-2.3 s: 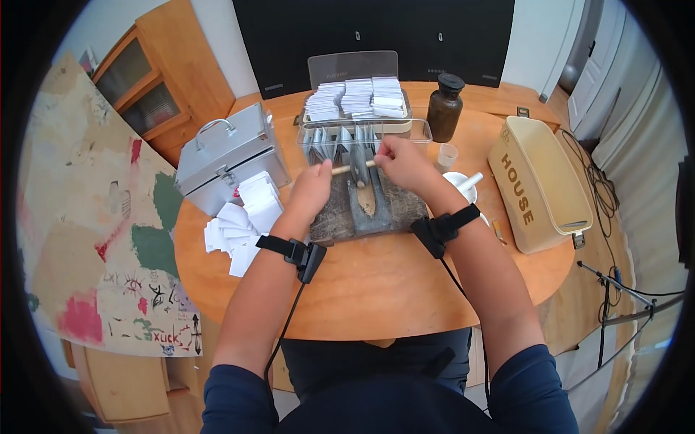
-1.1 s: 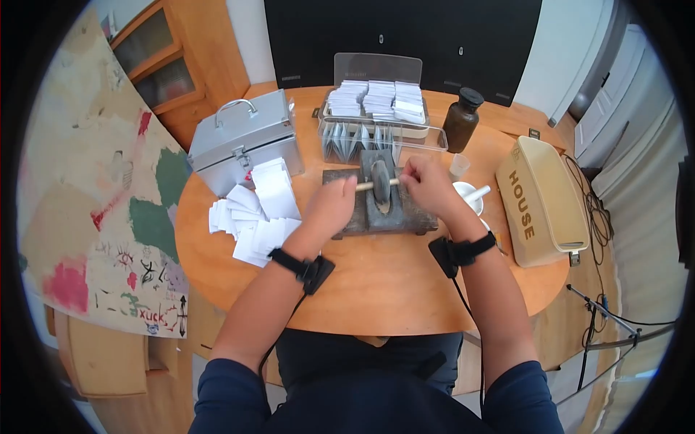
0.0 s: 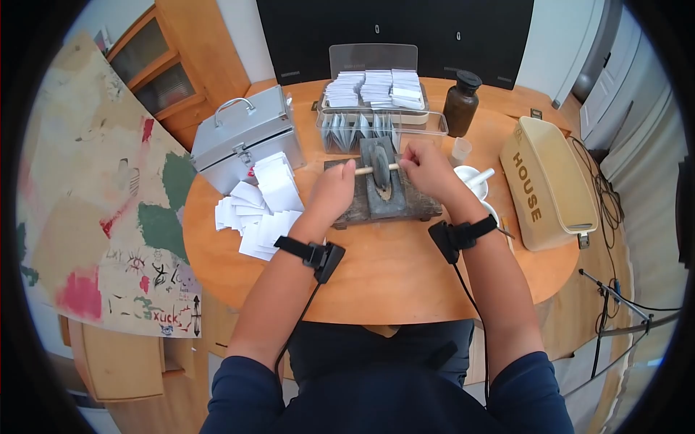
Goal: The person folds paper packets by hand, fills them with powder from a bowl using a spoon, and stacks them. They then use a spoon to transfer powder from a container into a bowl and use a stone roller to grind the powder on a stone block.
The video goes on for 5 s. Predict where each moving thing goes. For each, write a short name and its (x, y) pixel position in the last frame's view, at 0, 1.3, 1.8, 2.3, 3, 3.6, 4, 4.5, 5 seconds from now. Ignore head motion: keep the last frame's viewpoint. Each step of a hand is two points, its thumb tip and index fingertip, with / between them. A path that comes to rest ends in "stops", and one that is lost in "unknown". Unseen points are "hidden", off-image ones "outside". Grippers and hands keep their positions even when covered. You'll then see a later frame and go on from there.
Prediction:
left hand: (350, 162)/(347, 184) (357, 167)/(354, 188) (353, 160)/(352, 181) (354, 160)/(350, 182) (356, 159)/(353, 178) (359, 168)/(354, 189) (360, 168)/(351, 190) (355, 162)/(353, 182) (357, 150)/(353, 170)

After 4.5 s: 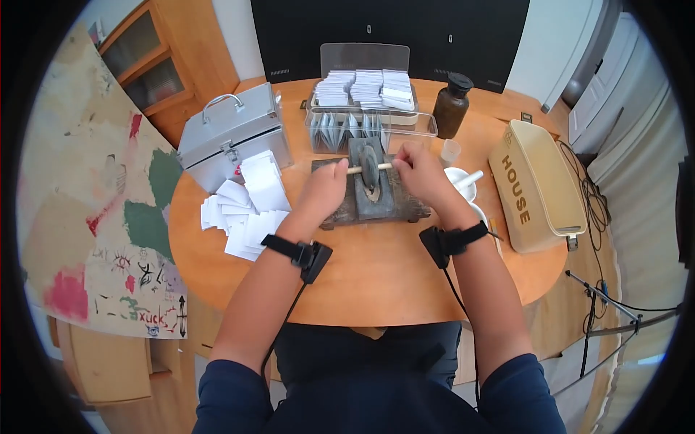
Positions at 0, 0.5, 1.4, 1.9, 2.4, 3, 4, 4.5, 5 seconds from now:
left hand: (344, 162)/(341, 182) (346, 150)/(342, 169) (340, 174)/(333, 195) (340, 170)/(333, 189) (339, 161)/(333, 181) (342, 163)/(336, 185) (340, 161)/(345, 180) (337, 159)/(346, 170) (327, 156)/(334, 163)
right hand: (396, 168)/(401, 170) (396, 156)/(401, 158) (394, 175)/(398, 174) (395, 171)/(398, 173) (393, 162)/(396, 165) (394, 164)/(398, 165) (400, 163)/(396, 165) (400, 153)/(401, 154) (457, 102)/(470, 95)

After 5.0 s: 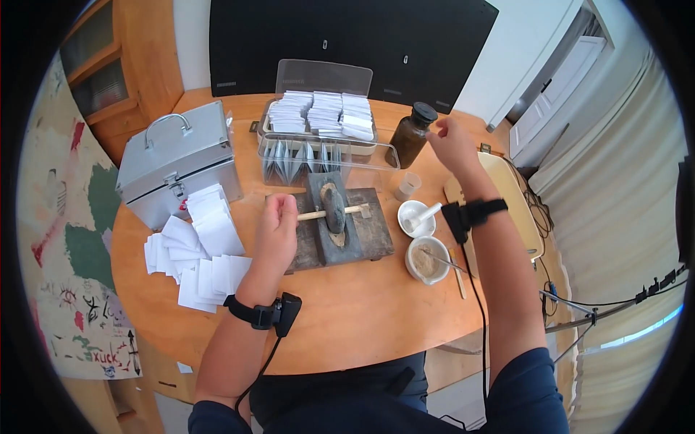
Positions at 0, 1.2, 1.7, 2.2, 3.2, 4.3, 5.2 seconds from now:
brown glass bottle: (408, 141) (452, 237) (359, 317) (350, 318) (363, 318) (357, 340) (354, 326)
dark bottle stopper: (424, 113) (507, 191) (380, 309) (364, 312) (369, 319) (419, 296) (407, 310)
left hand: (288, 196)/(294, 202) (312, 293)/(301, 255) (384, 355)/(345, 290) (376, 342)/(343, 293) (379, 337)/(363, 290) (381, 363)/(370, 326) (384, 353)/(367, 310)
right hand: (424, 136)/(436, 128) (479, 218)/(491, 169) (362, 331)/(379, 285) (353, 331)/(370, 289) (364, 335)/(357, 295) (439, 281)/(415, 272) (423, 296)/(400, 291)

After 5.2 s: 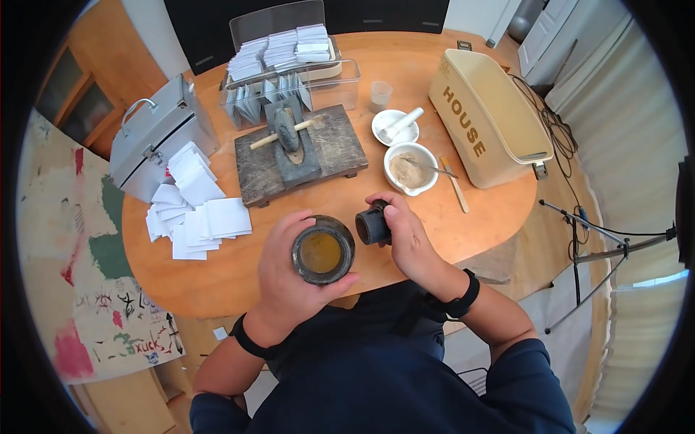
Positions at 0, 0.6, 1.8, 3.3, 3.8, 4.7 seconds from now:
brown glass bottle: (323, 248) (327, 246) (333, 245) (282, 240) (284, 232) (285, 233)
dark bottle stopper: (375, 224) (374, 224) (389, 216) (341, 207) (353, 217) (353, 217)
left hand: (350, 276)/(311, 223) (355, 277)/(315, 219) (352, 271)/(327, 218) (315, 261)/(273, 212) (313, 253)/(274, 206) (315, 255)/(274, 207)
right hand: (389, 204)/(368, 203) (386, 205)/(368, 202) (405, 194)/(381, 193) (338, 234)/(352, 199) (364, 232)/(373, 199) (457, 170)/(461, 169)

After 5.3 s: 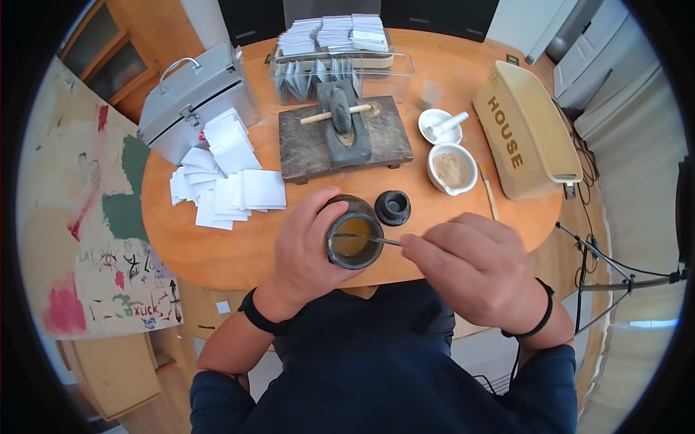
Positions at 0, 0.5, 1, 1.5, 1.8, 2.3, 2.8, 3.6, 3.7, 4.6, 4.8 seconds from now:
brown glass bottle: (352, 231) (357, 239) (358, 238) (360, 234) (363, 231) (358, 217) (342, 206) (337, 202) (338, 201) (331, 199) (328, 206)
dark bottle stopper: (392, 207) (392, 207) (392, 207) (392, 207) (392, 207) (392, 207) (392, 207) (392, 207) (392, 206) (317, 153) (318, 167)
thin metal spoon: (376, 239) (371, 255) (366, 258) (378, 234) (380, 246) (407, 222) (473, 168) (472, 177) stops
left hand: (365, 250)/(345, 205) (370, 253)/(356, 214) (372, 251)/(359, 213) (370, 252)/(356, 208) (371, 250)/(357, 205) (370, 239)/(347, 188) (363, 231)/(333, 178) (359, 227)/(323, 173) (358, 226)/(323, 173) (349, 222)/(311, 171) (348, 221)/(309, 169)
right hand: (434, 267)/(420, 238) (409, 287)/(389, 264) (400, 272)/(391, 258) (413, 250)/(406, 241) (420, 257)/(413, 244) (440, 232)/(446, 227) (499, 171)/(501, 175) (403, 220)/(413, 187) (395, 221)/(403, 188) (320, 192)/(329, 131) (317, 202)/(333, 148)

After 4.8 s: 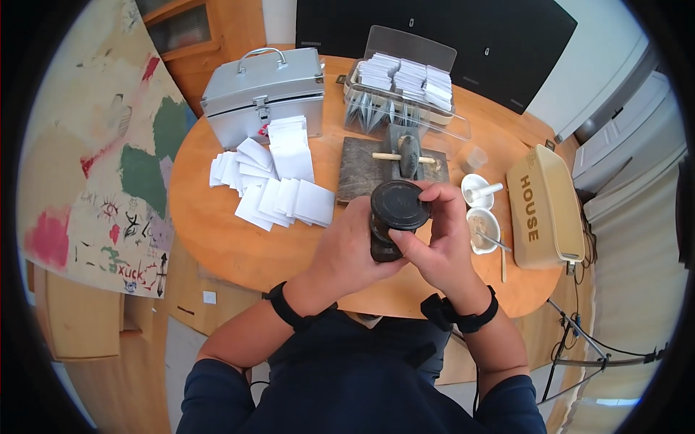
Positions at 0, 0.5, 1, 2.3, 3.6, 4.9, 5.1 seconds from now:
stone roller wheel with wooden handle: (408, 157) (408, 157) (408, 157) (408, 157) (408, 157) (406, 159) (402, 172)
brown glass bottle: (386, 239) (379, 229) (437, 220) (487, 134) (497, 134) stops
dark bottle stopper: (400, 205) (391, 220) (491, 190) (507, 107) (515, 112) stops
left hand: (404, 256)/(387, 203) (401, 256)/(383, 193) (354, 267)/(328, 191) (348, 229)/(346, 191) (348, 184)/(343, 171) (382, 154)/(372, 161) (381, 162)/(369, 171)
right hand: (393, 235)/(422, 195) (382, 247)/(390, 191) (458, 214)/(485, 150) (492, 113)/(514, 106) (452, 208)/(452, 211) (433, 165)/(432, 168) (433, 171)/(431, 174)

